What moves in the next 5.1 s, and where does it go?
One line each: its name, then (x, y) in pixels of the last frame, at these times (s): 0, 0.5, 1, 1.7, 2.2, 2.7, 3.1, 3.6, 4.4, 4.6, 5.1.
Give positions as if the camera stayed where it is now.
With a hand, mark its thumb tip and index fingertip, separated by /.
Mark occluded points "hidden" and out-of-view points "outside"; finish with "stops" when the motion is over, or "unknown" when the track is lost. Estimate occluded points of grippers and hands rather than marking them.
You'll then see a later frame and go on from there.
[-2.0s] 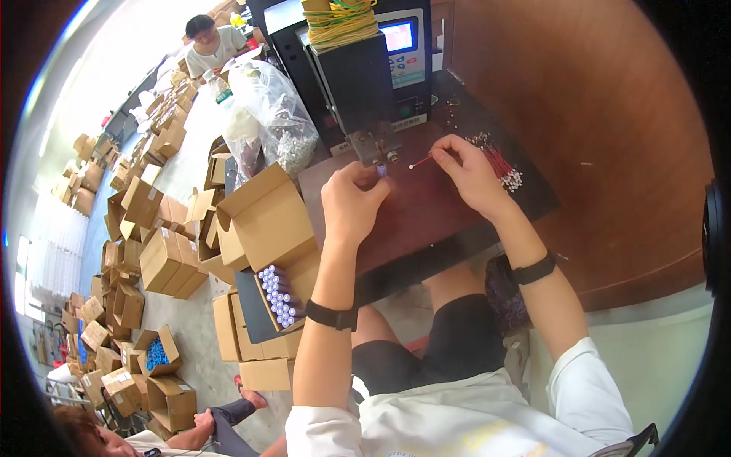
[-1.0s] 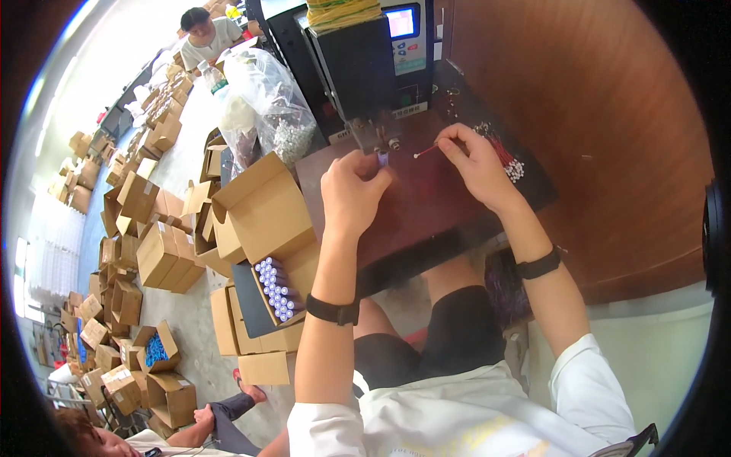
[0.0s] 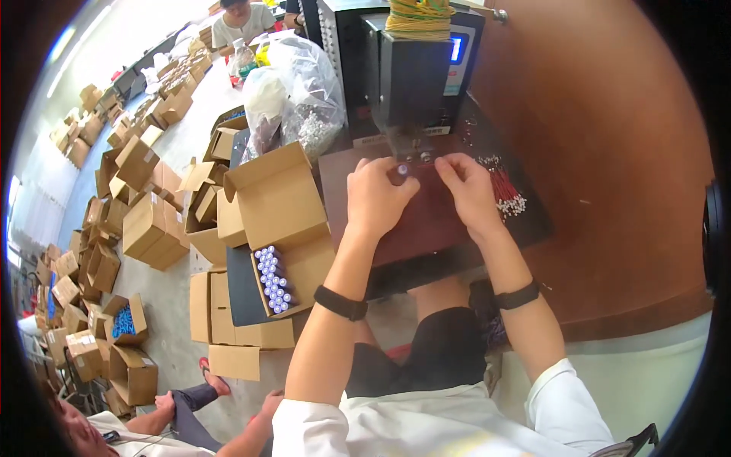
purple cylindrical battery: hidden hidden hidden hidden hidden hidden (321, 208) (364, 198) (401, 172) stops
red wire with white connector: hidden hidden hidden hidden hidden hidden (531, 208) (534, 179) (451, 150) stops
left hand: (410, 179)/(396, 169) (414, 180)/(403, 177) (416, 177)/(399, 177) (412, 191)/(410, 181) (286, 218)/(286, 211) (273, 248)/(262, 248) (321, 207)/(311, 199) (372, 200)/(361, 189) (403, 185)/(391, 176) stops
right hand: (438, 161)/(435, 166) (435, 159)/(433, 165) (434, 163)/(432, 167) (538, 244)/(540, 245) (512, 223)/(511, 219) (514, 225)/(512, 222) (529, 208)/(527, 211) (538, 189)/(535, 194) (456, 157)/(451, 159) stops

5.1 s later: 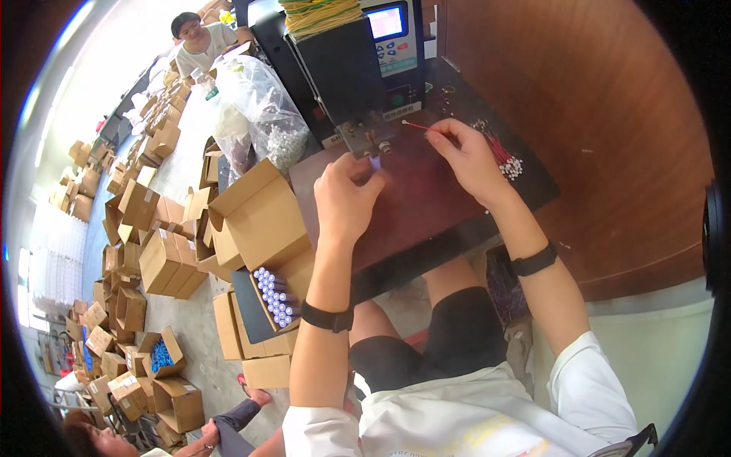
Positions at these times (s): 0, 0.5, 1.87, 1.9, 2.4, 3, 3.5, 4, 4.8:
purple cylindrical battery: (375, 163) (375, 163) (374, 164) (374, 164) (483, 168) hidden hidden hidden hidden
red wire with white connector: (421, 127) (420, 128) (394, 144) (394, 147) (500, 157) hidden hidden hidden hidden
purple cylindrical battery: hidden hidden hidden hidden hidden hidden hidden (264, 277) (368, 177)
red wire with white connector: hidden hidden hidden hidden hidden hidden (526, 195) (530, 199) (426, 132)
left hand: (379, 175)/(366, 165) (380, 173)/(366, 165) (381, 172)/(369, 168) (381, 172)/(368, 168) (379, 182)/(377, 166) (359, 187)/(363, 177) (273, 275)/(262, 271) (274, 269)/(266, 267) (373, 183)/(358, 176)
right hand: (430, 136)/(426, 136) (428, 136)/(424, 138) (400, 142)/(405, 144) (400, 142)/(405, 144) (508, 152)/(510, 156) (494, 191)/(502, 193) (526, 179)/(525, 182) (528, 190)/(524, 191) (429, 139)/(428, 148)

